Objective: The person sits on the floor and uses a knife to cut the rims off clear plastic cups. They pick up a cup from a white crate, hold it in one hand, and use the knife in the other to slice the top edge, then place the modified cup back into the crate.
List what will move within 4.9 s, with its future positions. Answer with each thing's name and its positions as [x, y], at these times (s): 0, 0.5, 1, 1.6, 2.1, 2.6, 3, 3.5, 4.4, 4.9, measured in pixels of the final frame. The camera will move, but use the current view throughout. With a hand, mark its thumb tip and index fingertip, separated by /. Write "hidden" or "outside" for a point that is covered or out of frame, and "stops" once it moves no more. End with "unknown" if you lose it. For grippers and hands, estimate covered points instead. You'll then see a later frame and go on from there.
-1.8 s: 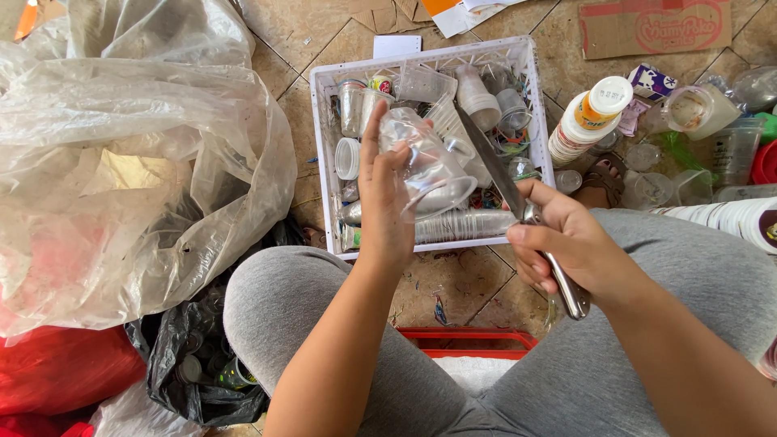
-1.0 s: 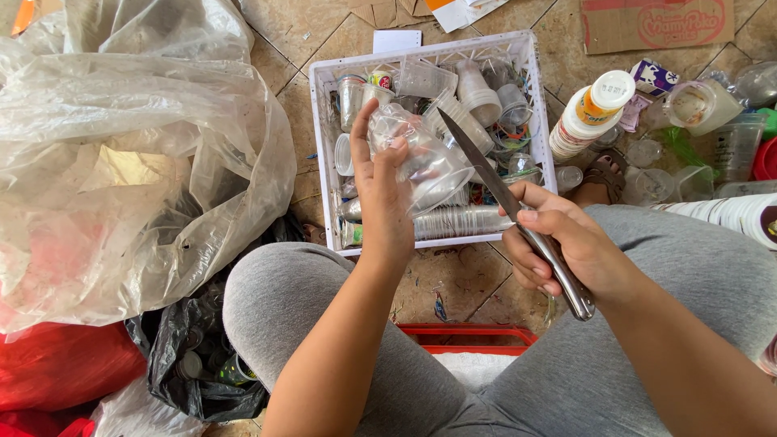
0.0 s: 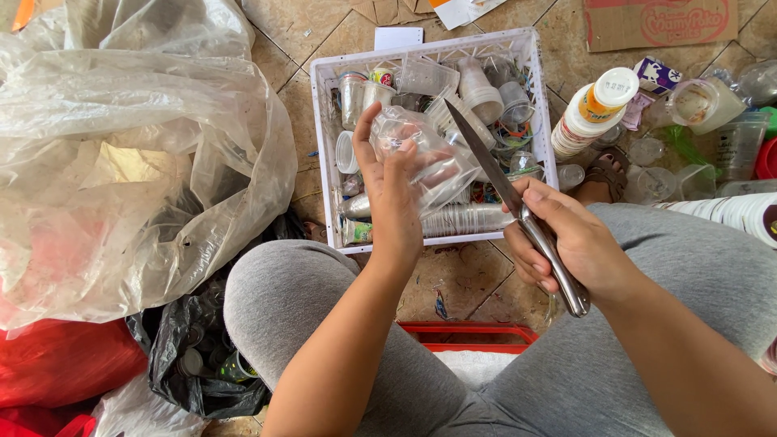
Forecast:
clear plastic cup: [424, 158] [419, 155] [441, 167] [477, 191] [469, 185] [432, 160] [415, 150] [417, 150] [425, 159] [428, 161]
knife with metal handle: [517, 206] [512, 206] [530, 196] [552, 180] [562, 175] [526, 202] [515, 213] [514, 214] [512, 206] [512, 207]
left hand: [410, 147]/[374, 105] [401, 145]/[366, 103] [427, 145]/[414, 102] [460, 172]/[467, 130] [454, 167]/[452, 119] [416, 148]/[399, 89] [403, 153]/[359, 84] [408, 149]/[366, 85] [417, 156]/[371, 103] [421, 159]/[378, 107]
right hand: [534, 196]/[497, 200] [530, 195]/[497, 202] [545, 188]/[508, 196] [520, 228]/[525, 214] [532, 211]/[534, 201] [517, 221]/[501, 205] [506, 244]/[496, 217] [507, 245]/[497, 219] [522, 196]/[506, 217] [519, 199]/[509, 218]

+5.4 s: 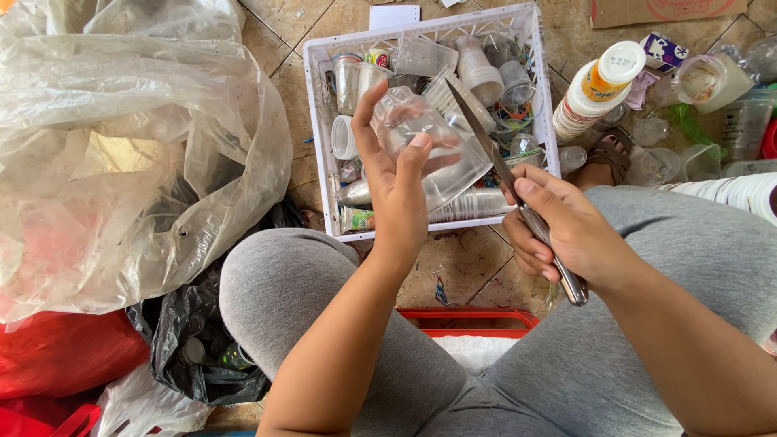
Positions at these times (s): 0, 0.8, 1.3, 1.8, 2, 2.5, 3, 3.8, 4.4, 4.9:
left hand: [426, 142]/[380, 84] [437, 145]/[392, 92] [415, 140]/[370, 94] [416, 136]/[370, 90] [424, 142]/[381, 93] [436, 145]/[391, 96] [416, 139]/[374, 92] [422, 143]/[375, 95] [403, 140]/[384, 102] [401, 137]/[379, 100]

